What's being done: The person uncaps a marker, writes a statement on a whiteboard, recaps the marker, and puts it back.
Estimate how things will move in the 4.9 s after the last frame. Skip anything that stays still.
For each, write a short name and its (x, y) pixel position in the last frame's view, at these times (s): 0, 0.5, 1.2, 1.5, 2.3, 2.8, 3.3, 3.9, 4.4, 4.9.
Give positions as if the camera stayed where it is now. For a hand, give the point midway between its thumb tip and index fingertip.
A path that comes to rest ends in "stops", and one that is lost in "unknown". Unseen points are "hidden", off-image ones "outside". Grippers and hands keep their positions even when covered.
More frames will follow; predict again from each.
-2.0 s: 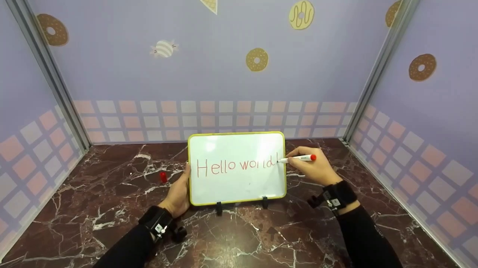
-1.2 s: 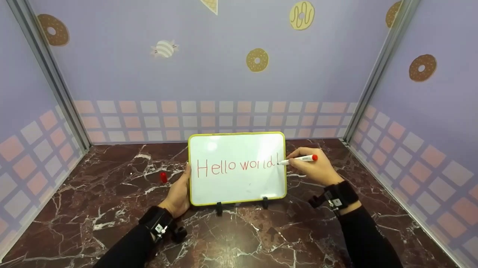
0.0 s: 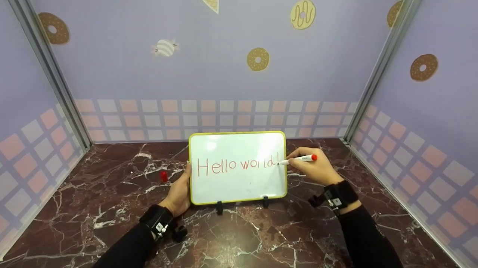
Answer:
white marker with red end: (298, 160) (297, 161) (296, 159) (293, 159) (278, 166) (273, 168) (268, 173) (262, 178) (258, 182) (258, 181)
red marker cap: (164, 175) (164, 175) (164, 175) (164, 175) hidden hidden hidden (165, 173) (166, 175) (174, 160)
left hand: (196, 159) (196, 159) (195, 158) (195, 157) (182, 158) (170, 156) (162, 161) (170, 169) (168, 174) (177, 159)
right hand: (286, 158) (286, 158) (284, 156) (280, 156) (266, 163) (262, 166) (257, 170) (251, 177) (247, 181) (248, 181)

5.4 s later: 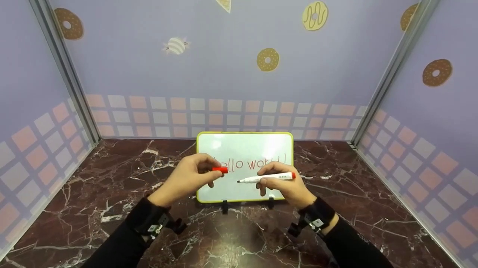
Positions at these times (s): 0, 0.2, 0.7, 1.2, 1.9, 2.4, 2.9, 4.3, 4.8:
white marker with red end: (267, 178) (268, 176) (267, 177) (264, 178) (263, 176) (263, 182) (262, 183) (261, 177) (283, 159)
red marker cap: (220, 170) (225, 174) (230, 178) (235, 180) (234, 178) (237, 183) (237, 185) (243, 167) (267, 147)
left hand: (219, 170) (224, 173) (229, 176) (234, 179) (234, 177) (236, 183) (236, 184) (227, 167) (211, 155)
right hand: (258, 176) (259, 175) (258, 176) (255, 178) (258, 172) (255, 180) (254, 183) (257, 174) (279, 156)

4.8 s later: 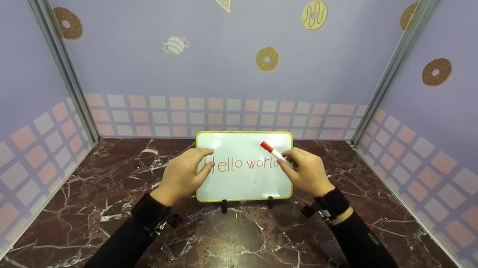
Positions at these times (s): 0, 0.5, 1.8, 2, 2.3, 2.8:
white marker with red end: (282, 159) (304, 147) (316, 166) (316, 170) (316, 174) (316, 182)
red marker cap: (267, 147) (292, 134) (306, 154) (306, 158) (307, 163) (308, 169)
left hand: (211, 155) (193, 144) (177, 154) (176, 157) (177, 161) (176, 164)
right hand: (278, 156) (299, 144) (311, 162) (310, 166) (310, 172) (310, 180)

